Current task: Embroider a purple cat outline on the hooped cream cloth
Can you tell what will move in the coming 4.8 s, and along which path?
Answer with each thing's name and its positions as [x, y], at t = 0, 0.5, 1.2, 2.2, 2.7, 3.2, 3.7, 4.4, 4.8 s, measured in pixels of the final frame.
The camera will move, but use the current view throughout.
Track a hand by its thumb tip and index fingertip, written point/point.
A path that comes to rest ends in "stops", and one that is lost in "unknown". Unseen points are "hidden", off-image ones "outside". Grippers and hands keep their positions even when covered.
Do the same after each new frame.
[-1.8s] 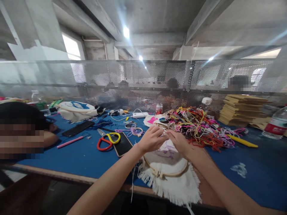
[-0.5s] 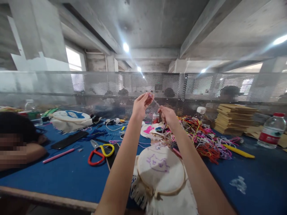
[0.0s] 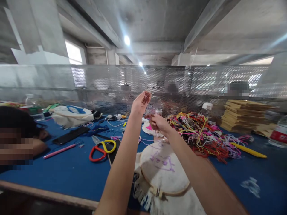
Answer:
pale lilac yarn strand: [148, 106] [145, 108] [140, 113] [141, 122] [138, 127] [140, 129] [142, 129] [156, 134] [159, 140]
left hand: [144, 93]/[147, 92] [141, 93]/[143, 91] [129, 97]/[130, 93] [137, 117]/[138, 117] [134, 123]/[135, 123] [136, 121]/[137, 121] [138, 123]/[139, 123] [154, 126]/[155, 128] [155, 126]/[156, 129]
right hand: [147, 116]/[146, 118] [147, 120]/[146, 124] [150, 125]/[149, 126] [168, 133]/[168, 136] [168, 141]/[165, 141] [166, 143]/[164, 143] [168, 140]/[166, 138] [161, 139]/[161, 137] [161, 139]/[158, 143]

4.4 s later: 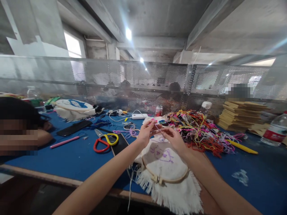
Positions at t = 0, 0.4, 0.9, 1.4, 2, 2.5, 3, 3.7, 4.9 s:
pink punch needle pen: hidden hidden hidden hidden hidden [185, 149] hidden hidden [139, 116]
left hand: [155, 120]/[156, 123] [157, 121]/[157, 123] [152, 119]/[152, 121] [145, 116]/[145, 117] [148, 117]/[149, 117] [159, 134]/[162, 134] [193, 150]/[200, 151] [189, 145]/[191, 145] [137, 113]/[139, 113]
right hand: [161, 132]/[161, 131] [161, 133]/[158, 137] [163, 133]/[162, 134] [163, 135]/[163, 140] [173, 132]/[170, 134] [187, 124]/[185, 127] [188, 123]/[185, 126] [192, 122]/[188, 125] [172, 135]/[170, 137]

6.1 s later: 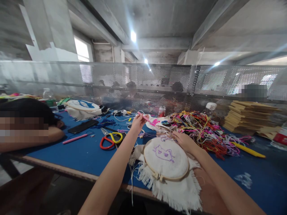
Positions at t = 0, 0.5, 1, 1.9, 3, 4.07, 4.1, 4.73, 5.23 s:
pink punch needle pen: [144, 118] [151, 120] [153, 120] [152, 121] [155, 121] [157, 119] [157, 120] [157, 119] [166, 124]
left hand: [143, 114]/[143, 115] [151, 116]/[150, 117] [151, 116]/[152, 118] [152, 117]/[152, 121] [158, 123]/[156, 121] [162, 123]/[160, 119] [163, 124]/[161, 120] [162, 122]/[161, 119] [168, 125]/[170, 125]
right hand: [173, 135]/[172, 138] [172, 135]/[172, 139] [174, 130]/[174, 135] [173, 132]/[172, 136] [171, 133]/[171, 137] [168, 134]/[169, 138] [168, 134]/[169, 138] [165, 135]/[167, 139] [164, 136]/[163, 142]

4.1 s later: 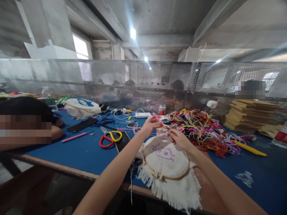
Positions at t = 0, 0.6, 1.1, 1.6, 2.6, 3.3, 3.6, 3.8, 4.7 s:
pink punch needle pen: [157, 118] [156, 117] [166, 122] [165, 121] [174, 134] [169, 133] [169, 133] [167, 125] [147, 115]
left hand: [163, 123]/[161, 118] [162, 120]/[160, 118] [168, 124]/[170, 123] [167, 122]/[168, 125] [174, 134]/[172, 142] [168, 133]/[167, 140] [168, 133]/[166, 140] [166, 125]/[166, 131] [150, 113]/[151, 116]
right hand: [168, 133]/[169, 136] [165, 134]/[167, 138] [164, 134]/[163, 140] unknown

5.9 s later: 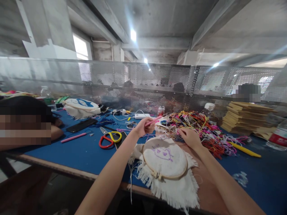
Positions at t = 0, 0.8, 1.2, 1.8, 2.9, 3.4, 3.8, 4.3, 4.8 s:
pink punch needle pen: [153, 121] [160, 128] [171, 127] [175, 127] hidden hidden hidden hidden [168, 129]
thin wire needle threader: hidden hidden hidden hidden hidden hidden hidden [190, 112] [193, 102]
left hand: [153, 121]/[147, 125] [160, 127]/[155, 131] [164, 127]/[162, 132] [150, 124]/[148, 124] [155, 123]/[153, 128] [155, 124]/[155, 127] [156, 125]/[156, 128] [157, 129]/[157, 131] [177, 140]/[174, 139]
right hand: [179, 130]/[179, 135] [172, 129]/[166, 127] [176, 126]/[175, 127] [179, 126]/[178, 128] [172, 136]/[169, 136] [169, 139]/[166, 138] [177, 135]/[172, 135] [185, 124]/[184, 121] [179, 125]/[181, 124]

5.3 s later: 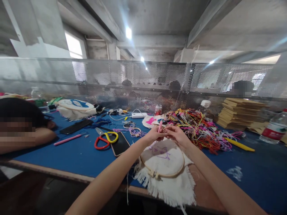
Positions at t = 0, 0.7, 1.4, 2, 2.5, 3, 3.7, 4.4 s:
thin wire needle threader: [178, 102] [187, 108] [190, 114] [208, 106] [209, 107] [209, 105] [209, 104] [207, 108]
left hand: [170, 133]/[166, 134] [166, 130]/[161, 134] stops
right hand: [166, 129]/[165, 130] [175, 121]/[176, 122] [174, 122]/[174, 123] [173, 123]/[173, 124] [171, 125]/[170, 126] [172, 125]/[171, 126] [172, 126]/[170, 126] [171, 127]/[169, 127]

